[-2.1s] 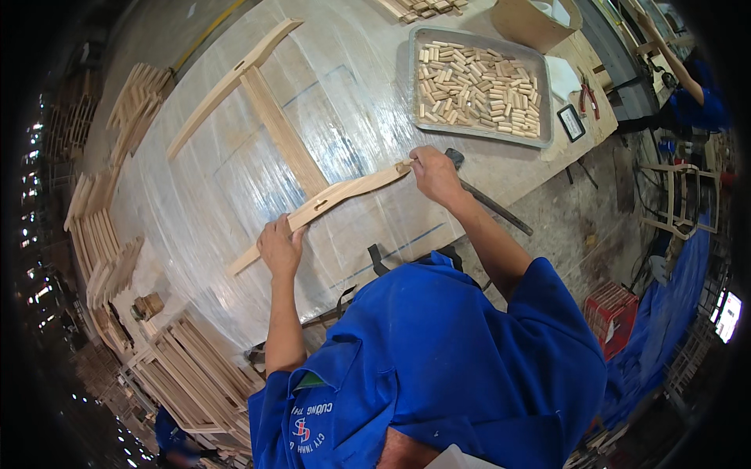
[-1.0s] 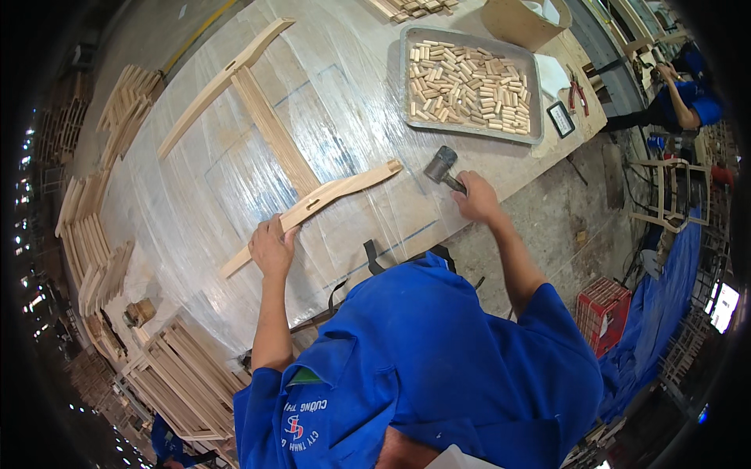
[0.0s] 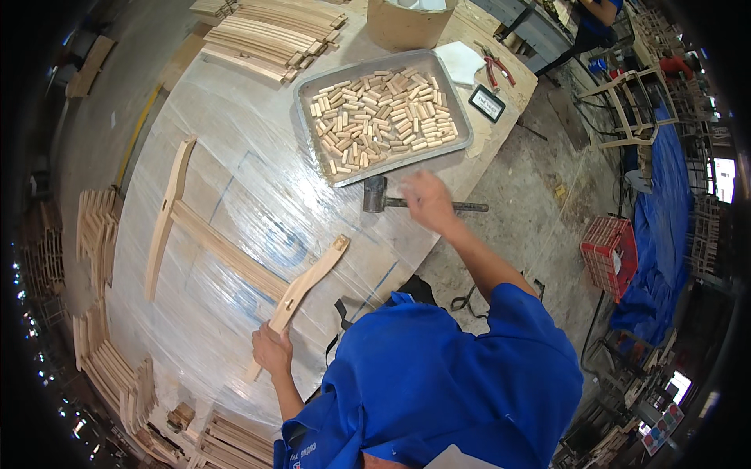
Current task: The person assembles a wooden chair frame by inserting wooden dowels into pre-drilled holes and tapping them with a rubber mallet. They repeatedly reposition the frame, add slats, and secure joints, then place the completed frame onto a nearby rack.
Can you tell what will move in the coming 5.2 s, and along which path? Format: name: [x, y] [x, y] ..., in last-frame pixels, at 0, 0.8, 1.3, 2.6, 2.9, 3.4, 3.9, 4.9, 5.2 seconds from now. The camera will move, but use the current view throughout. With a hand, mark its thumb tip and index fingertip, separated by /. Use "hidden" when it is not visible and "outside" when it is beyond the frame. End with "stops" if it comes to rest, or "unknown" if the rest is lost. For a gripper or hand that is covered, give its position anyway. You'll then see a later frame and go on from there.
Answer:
black rubber mallet: [411, 203] [411, 203] hidden hidden hidden [409, 206] [308, 166] [259, 161] [258, 160]
small wooden dowel: hidden [391, 102] [207, 129] [190, 140] stops
left hand: [285, 330]/[265, 320] [235, 228]/[205, 237] [232, 231]/[206, 237] [229, 237]/[208, 237] [227, 236]/[205, 237] [225, 236]/[205, 237] [228, 235]/[206, 236] [219, 260]/[205, 256] [243, 328]/[236, 325]
right hand: [409, 188]/[407, 175] [387, 109]/[388, 102] [207, 127]/[210, 125] [188, 135]/[197, 133] [198, 141]/[204, 131] [412, 207]/[415, 198] [315, 167]/[313, 159] [284, 163]/[282, 154] [348, 117]/[349, 112]

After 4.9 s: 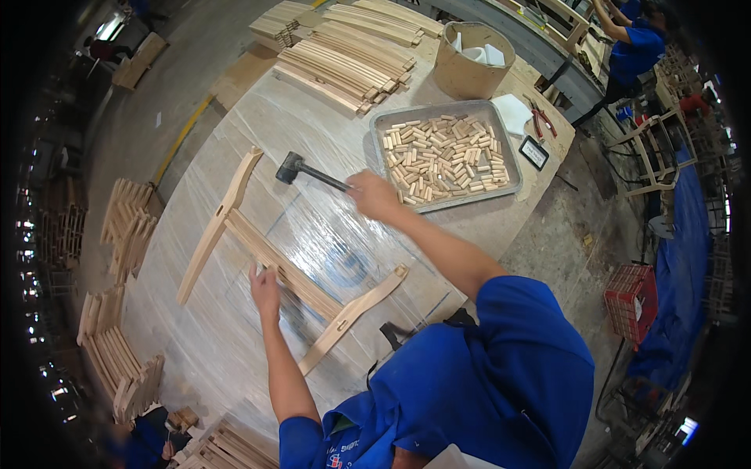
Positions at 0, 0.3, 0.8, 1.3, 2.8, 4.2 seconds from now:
black rubber mallet: [331, 182] [330, 180] [330, 180] [330, 180] [329, 171] [491, 391]
grooved wooden rail: [319, 89] [319, 89] [324, 86] [324, 97] [215, 347] [313, 358]
left hand: [271, 271]/[255, 265] [283, 341]/[274, 337] [300, 362]/[296, 360] [298, 293]/[294, 289] [217, 341]/[209, 350] [326, 354]/[306, 330]
right hand: [356, 187]/[353, 179] [418, 154]/[418, 149] [371, 98]/[379, 91] [355, 132]/[351, 131] [342, 182]/[339, 179] [500, 384]/[480, 354]

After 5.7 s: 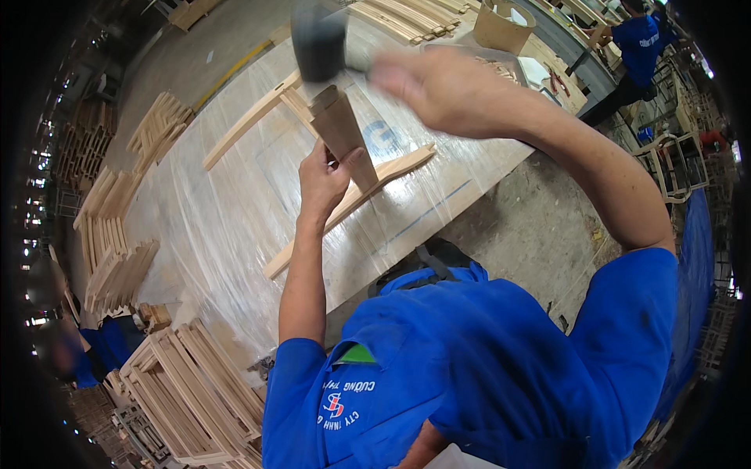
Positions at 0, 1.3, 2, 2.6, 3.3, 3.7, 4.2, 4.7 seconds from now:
black rubber mallet: [370, 70] [478, 135] stops
grooved wooden rail: [345, 141] [332, 206] [330, 207] [359, 136] [359, 136] [359, 136] [369, 139] [362, 148]
pale grooved wooden rail: hidden [398, 17] outside [312, 59] [322, 74] [328, 91] [394, 17] [404, 18]
left hand: [360, 152]/[345, 139] [366, 189]/[345, 181] [341, 210]/[328, 201] [281, 59]/[279, 58] [294, 64]/[281, 55] [284, 88]/[293, 87] [267, 150]/[316, 152] [264, 171]/[305, 160]
right hand: [381, 81]/[383, 75] [430, 30]/[430, 32] [453, 14]/[458, 16] [421, 38]/[420, 39] [428, 49]/[414, 48] [428, 66]/[412, 70] [445, 28]/[439, 28] [446, 13]/[451, 15]

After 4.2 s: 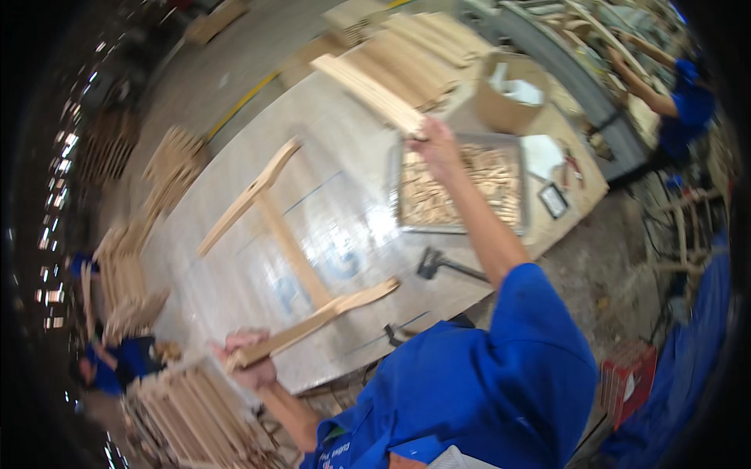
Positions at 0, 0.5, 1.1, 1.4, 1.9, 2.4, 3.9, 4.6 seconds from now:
grooved wooden rail: [285, 337] [288, 327] [301, 317] [295, 322] [296, 322] [291, 330] [273, 342] [273, 342]
pale grooved wooden rail: [371, 95] [393, 84] [393, 84] [393, 84] [393, 84] [393, 84] hidden hidden
grooved wooden rail: hidden [408, 69] [408, 69] [408, 69] [410, 70] [407, 62] [224, 212] [202, 310]
left hand: [210, 343]/[244, 347] [214, 348]/[241, 343] [216, 331]/[240, 324] [216, 331]/[239, 324] [215, 331]/[238, 323] [219, 340]/[240, 331] [256, 253]/[215, 232] [204, 314]/[201, 309]
right hand: [427, 120]/[424, 114] [448, 73]/[456, 73] [448, 89]/[463, 91] [434, 94]/[450, 92] [439, 99]/[446, 91] [432, 103]/[429, 97] [181, 183]/[200, 159] [471, 274]/[481, 253]

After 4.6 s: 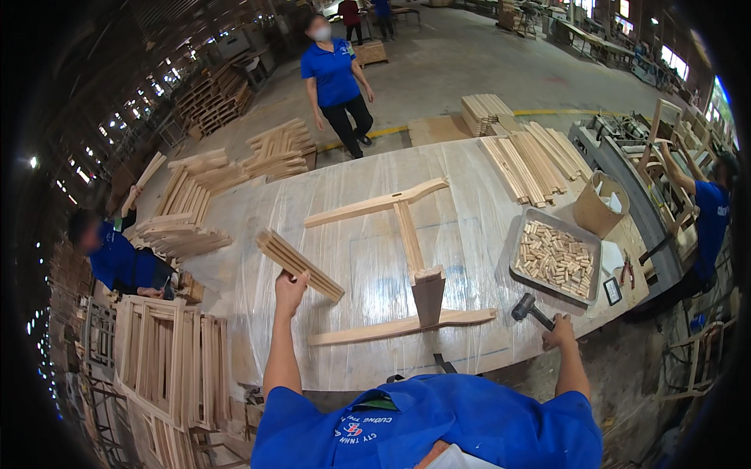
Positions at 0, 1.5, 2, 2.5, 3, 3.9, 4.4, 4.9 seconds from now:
black rubber mallet: [544, 320] [547, 321] [536, 318] [536, 298] [516, 257] [401, 102] [424, 99] [436, 97]
grooved wooden rail: [300, 265] [388, 147] [385, 145] [389, 146] [388, 148] [398, 146] [394, 147] [390, 149]
left hand: [307, 268]/[303, 263] [392, 154]/[384, 152] [389, 151]/[383, 147] [392, 151]/[387, 145] [391, 152]/[386, 147] [395, 154]/[389, 145] [397, 157]/[391, 148] [391, 162]/[385, 152]
right hand: [547, 330]/[558, 315] [549, 330]/[556, 322] [533, 328]/[539, 329] [531, 296]/[528, 303] [511, 256]/[510, 264] [400, 93]/[410, 94] [407, 56]/[417, 61] [407, 38]/[408, 47]

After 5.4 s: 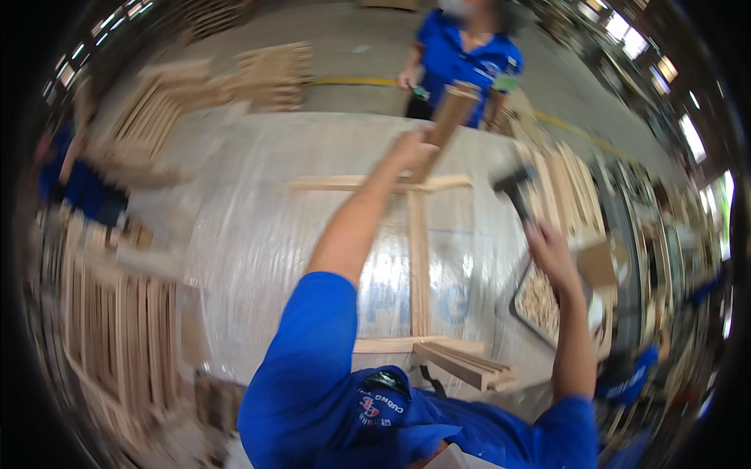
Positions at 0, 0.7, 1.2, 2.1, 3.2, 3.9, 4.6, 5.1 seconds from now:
H-shaped wooden leg frame: [419, 264] [419, 264] [419, 264] [419, 264] [419, 264] [471, 309] outside hidden
black rubber mallet: [527, 220] [527, 350] [526, 370] stops
grooved wooden rail: [464, 365] [464, 365] [464, 365] [464, 365] [464, 365] [587, 340] hidden hidden
grooved wooden rail: [444, 131] [446, 143] [446, 143] [446, 143] [446, 143] [463, 155] [587, 434] hidden
wooden chair back frame: hidden [106, 329] [106, 329] [85, 316] [110, 297] [94, 289] [325, 207] [414, 268]
left hand: [440, 151]/[436, 137] [377, 347]/[366, 332] [381, 351]/[375, 329] [77, 308]/[68, 306] [61, 302]/[47, 299] unknown
right hand: [528, 230]/[528, 240] [524, 355]/[531, 351] [493, 373]/[496, 367] [335, 397]/[344, 390] [393, 361]/[426, 364] [530, 345]/[559, 332] unknown

